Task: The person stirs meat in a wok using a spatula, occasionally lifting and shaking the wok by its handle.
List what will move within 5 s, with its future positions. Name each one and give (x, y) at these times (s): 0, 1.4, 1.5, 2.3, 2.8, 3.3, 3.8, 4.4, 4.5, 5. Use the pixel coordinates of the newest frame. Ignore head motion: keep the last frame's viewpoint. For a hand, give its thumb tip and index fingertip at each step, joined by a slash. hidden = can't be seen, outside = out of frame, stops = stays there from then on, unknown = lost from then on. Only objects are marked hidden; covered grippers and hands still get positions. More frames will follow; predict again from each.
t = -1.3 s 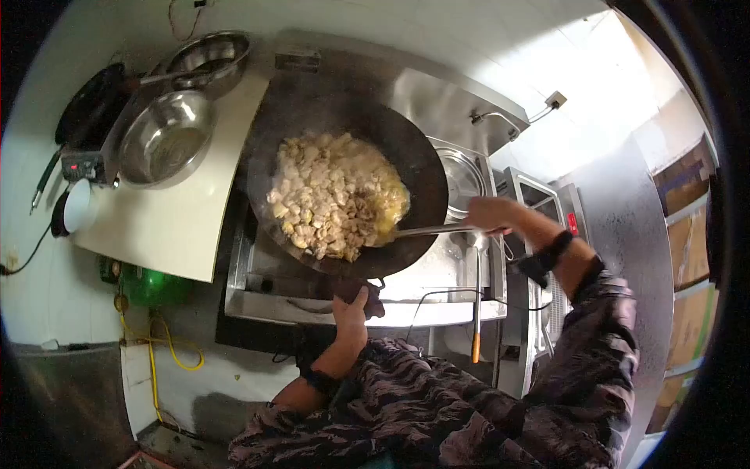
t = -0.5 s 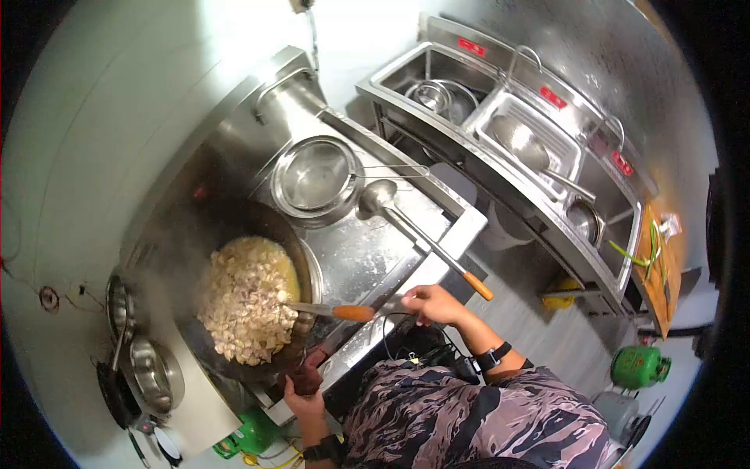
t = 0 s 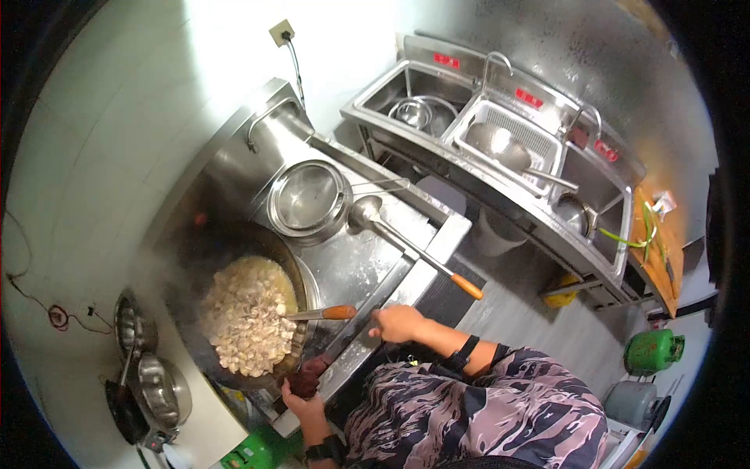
large black wok with meat: (241, 305) (242, 302) (239, 301) (239, 306) (237, 307) (238, 306) (245, 297) (241, 296) (241, 301) (228, 314)
wire mesh strainer: (308, 196) (309, 197) (305, 193) (304, 173) (299, 203) (299, 199) (329, 152) (433, 115) (426, 110) (426, 110)
right hand: (372, 334)/(382, 324) (391, 220)/(392, 220) (372, 215)/(374, 217) (371, 221)/(367, 211) (357, 229)/(350, 219) (363, 227)/(353, 216) (387, 212)/(376, 199) (407, 145)/(407, 155) (400, 169)/(401, 178) (328, 308)/(320, 294)

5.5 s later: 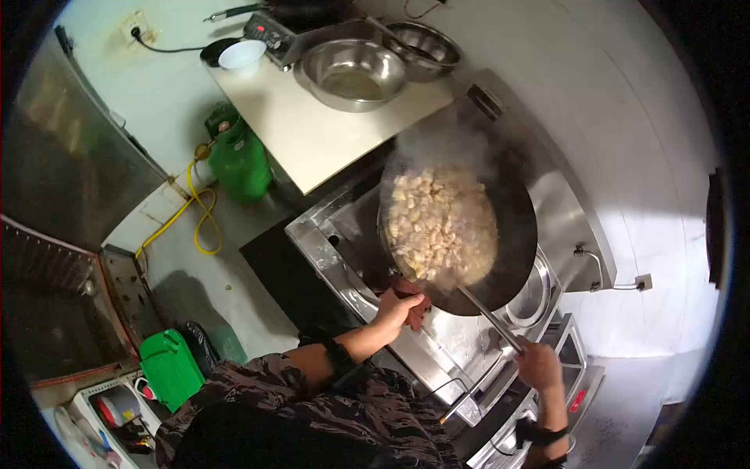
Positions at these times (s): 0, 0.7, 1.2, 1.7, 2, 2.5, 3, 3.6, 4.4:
large black wok with meat: (457, 223) (466, 222) (475, 226) (463, 218) (449, 214) (461, 213) (472, 220) (451, 217) (469, 221)
metal spatula with wooden handle: (490, 317) (449, 274) (469, 297) (474, 330) (478, 308) (444, 248) (461, 295) (451, 289) (457, 293)
right hand: (521, 359)/(522, 345) (445, 294)/(445, 284) (473, 333)/(468, 326) (507, 388)/(504, 367) (528, 333)/(517, 326) (444, 263)/(442, 260) (466, 345)/(457, 340) (487, 321)/(479, 316) (461, 347)/(449, 340)

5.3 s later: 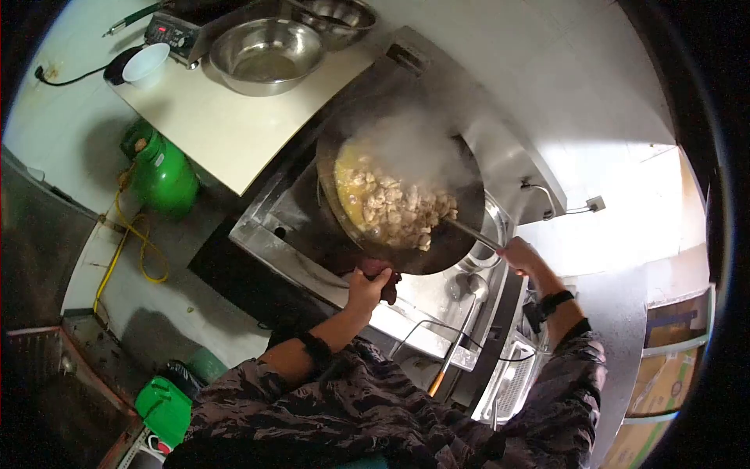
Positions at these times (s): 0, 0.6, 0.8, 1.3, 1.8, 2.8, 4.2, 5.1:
large black wok with meat: (401, 184) (413, 186) (418, 186) (421, 184) (429, 185) (426, 190) (410, 184) (413, 182)
metal spatula with wooden handle: (475, 234) (467, 227) (482, 229) (503, 203) (484, 200) (492, 169) (445, 192) (462, 222)
right hand: (498, 251)/(511, 264) (477, 247)/(488, 246) (505, 264)/(514, 251) (522, 213)/(526, 214) (496, 219)/(500, 216) (520, 186)/(527, 183) (452, 208)/(462, 218) (474, 229)/(482, 234)

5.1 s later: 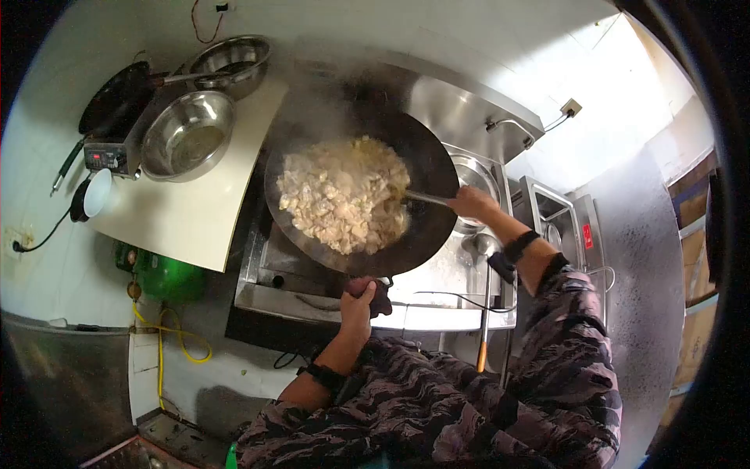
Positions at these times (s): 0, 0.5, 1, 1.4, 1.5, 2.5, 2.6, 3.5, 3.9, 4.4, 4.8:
large black wok with meat: (361, 190) (371, 190) (362, 192) (356, 191) (356, 192) (348, 198) (347, 199) (345, 193) (361, 184) (389, 189) (391, 192)
metal spatula with wooden handle: (434, 199) (426, 189) (476, 228) (401, 230) (394, 221) (446, 260) (448, 267) (388, 260) (391, 222) (443, 193) (469, 221)
left hand: (374, 283)/(373, 280) (372, 280)/(374, 281) (371, 281)/(371, 280) (374, 283)/(375, 280) (375, 283)/(376, 281) (373, 282)/(373, 285) (372, 282)/(369, 287) (373, 280)/(375, 286) (377, 281)/(378, 282) (371, 283)/(372, 282) (358, 282)/(357, 280)
right hand: (447, 201)/(460, 201) (448, 203)/(452, 205) (511, 217)/(528, 227) (410, 232)/(423, 250) (403, 223)/(417, 242) (508, 274)/(516, 264) (505, 286)/(503, 272) (415, 299)/(413, 282) (411, 260)/(411, 243) (451, 208)/(450, 219) (469, 240)/(473, 254)

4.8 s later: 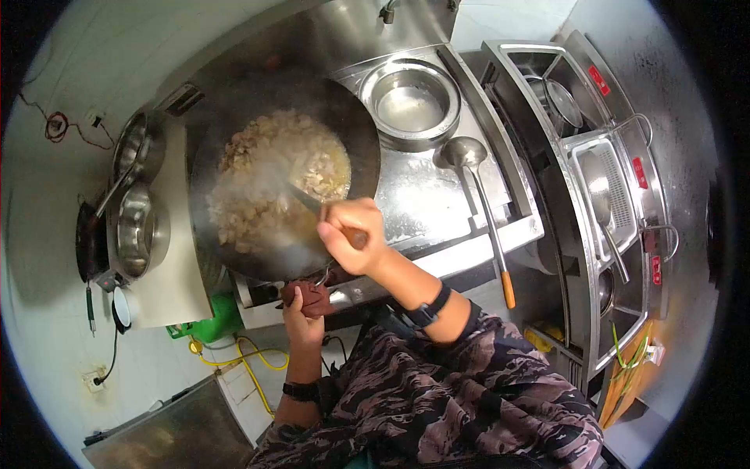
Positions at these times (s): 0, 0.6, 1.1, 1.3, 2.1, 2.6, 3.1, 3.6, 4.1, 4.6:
large black wok with meat: (286, 178) (278, 182) (256, 193) (254, 196) (245, 210) (252, 203) (251, 200) (255, 197) (242, 213) (236, 216)
metal spatula with wooden handle: (312, 204) (315, 224) (283, 231) (279, 259) (264, 220) (275, 239) (284, 256) (250, 218) (286, 243) (250, 228)
right hand: (322, 229)/(345, 239) (347, 262)/(362, 270) (316, 228)/(323, 241) (329, 265)/(338, 277) (304, 247)/(312, 253) (323, 247)/(329, 258) (340, 269)/(341, 278) (283, 241)/(288, 244) (342, 248)/(344, 262) (295, 242)/(300, 249)

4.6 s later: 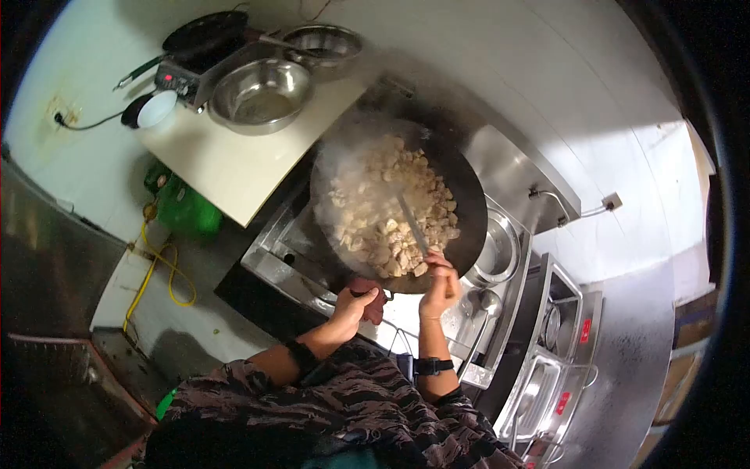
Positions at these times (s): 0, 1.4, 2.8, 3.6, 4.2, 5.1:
large black wok with meat: (398, 205) (393, 203) (430, 226) (429, 231) (410, 213) (393, 212)
metal spatula with wooden handle: (415, 227) (428, 293) (445, 323) (435, 321) (432, 311) (435, 308)
right hand: (440, 268)/(433, 274) (426, 370)/(425, 358) (420, 381)/(427, 364) (400, 370)/(415, 359) stops

